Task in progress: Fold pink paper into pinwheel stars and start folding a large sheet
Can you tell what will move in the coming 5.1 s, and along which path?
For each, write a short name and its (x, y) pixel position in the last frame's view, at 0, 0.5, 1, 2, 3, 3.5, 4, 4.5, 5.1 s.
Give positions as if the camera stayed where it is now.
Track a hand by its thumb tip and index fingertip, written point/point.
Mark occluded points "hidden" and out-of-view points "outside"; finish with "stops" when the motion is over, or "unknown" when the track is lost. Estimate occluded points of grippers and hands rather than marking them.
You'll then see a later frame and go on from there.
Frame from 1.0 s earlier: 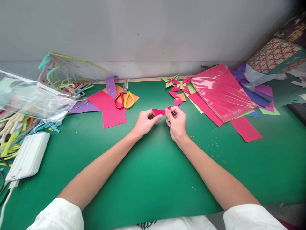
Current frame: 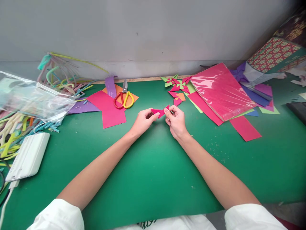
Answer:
left hand: (161, 113)/(159, 117) (159, 112)/(157, 117) (157, 111)/(155, 115) (153, 107)/(155, 116) (161, 114)/(153, 124) (161, 115)/(153, 124) (163, 117)/(153, 125) (158, 111)/(153, 125) (151, 107)/(153, 120)

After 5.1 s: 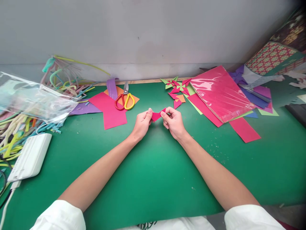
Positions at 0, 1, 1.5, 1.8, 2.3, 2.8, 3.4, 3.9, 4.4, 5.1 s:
left hand: (152, 109)/(153, 121) (161, 116)/(156, 121) (160, 115)/(157, 108) (157, 113)/(154, 109) (154, 109)/(155, 104) (157, 112)/(156, 110) (153, 110)/(151, 109) (155, 112)/(155, 111) (156, 114)/(158, 113) (154, 111)/(154, 110)
right hand: (161, 113)/(166, 117) (166, 108)/(169, 114) (165, 108)/(167, 114) (166, 108)/(164, 105) (159, 114)/(158, 113) (157, 116)/(158, 114) (155, 121)/(152, 119) (157, 116)/(158, 117) (157, 118)/(156, 118) (160, 115)/(156, 113)

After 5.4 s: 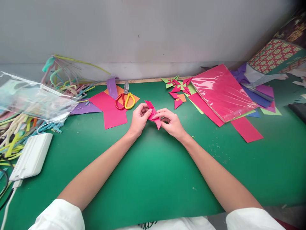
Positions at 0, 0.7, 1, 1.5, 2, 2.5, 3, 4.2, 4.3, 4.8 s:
small folded pink paper: (153, 115) (153, 113) (156, 112) (159, 109) (158, 109) (156, 111) (161, 106) stops
left hand: (154, 109)/(151, 109) (154, 110)/(148, 103) (155, 110)/(148, 98) (161, 116)/(156, 104) (161, 113)/(159, 115) (159, 111)/(155, 117) (160, 112)/(157, 114) (157, 110)/(156, 114) (157, 110)/(156, 115) (159, 112)/(158, 113)
right hand: (156, 122)/(153, 120) (156, 118)/(157, 117) (159, 114)/(161, 113) (163, 111)/(166, 109) (160, 112)/(164, 109) (158, 114)/(160, 116) (161, 111)/(162, 112) (163, 110)/(165, 114) stops

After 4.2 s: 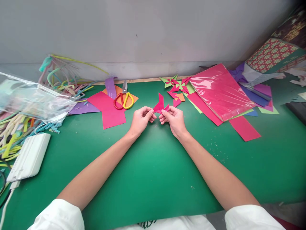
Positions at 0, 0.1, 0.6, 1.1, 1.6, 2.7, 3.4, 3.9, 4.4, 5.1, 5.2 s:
right hand: (162, 110)/(163, 113) (161, 110)/(164, 113) (160, 111)/(162, 114) (160, 111)/(162, 115) (161, 110)/(162, 114) (161, 110)/(164, 114) (160, 112)/(163, 115) (157, 113)/(160, 116) (157, 113)/(158, 117) stops

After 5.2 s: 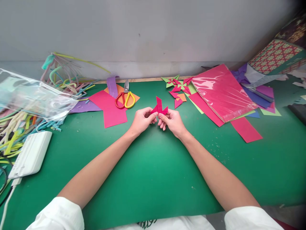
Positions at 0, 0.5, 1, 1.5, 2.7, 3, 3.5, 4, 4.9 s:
small folded pink paper: (159, 109) (161, 106) (161, 106) (160, 105) (158, 118) (156, 117) (156, 117) (156, 115) (155, 115)
left hand: (160, 114)/(156, 117) (158, 110)/(156, 115) (159, 111)/(157, 115) (158, 110)/(155, 114) (156, 110)/(157, 113) (156, 110)/(154, 112) (157, 111)/(154, 113) (156, 110)/(153, 112) (155, 109)/(152, 112)
right hand: (158, 113)/(158, 116) (160, 111)/(160, 116) (160, 111)/(160, 116) (161, 111)/(160, 116) (160, 118)/(158, 119) (158, 118)/(155, 117) (157, 120)/(155, 119) (157, 119)/(156, 116) (155, 121)/(155, 120)

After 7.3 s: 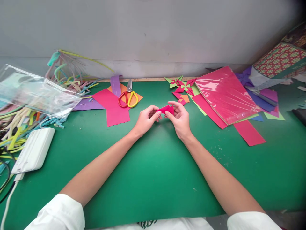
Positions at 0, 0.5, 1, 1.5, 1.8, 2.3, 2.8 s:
left hand: (163, 112)/(161, 114) (162, 112)/(160, 114) (162, 112)/(160, 115) (163, 112)/(159, 113) (161, 111)/(159, 113) (156, 107)/(155, 110) (159, 111)/(158, 116)
right hand: (166, 112)/(169, 103) (164, 112)/(167, 106) (165, 112)/(168, 107) stops

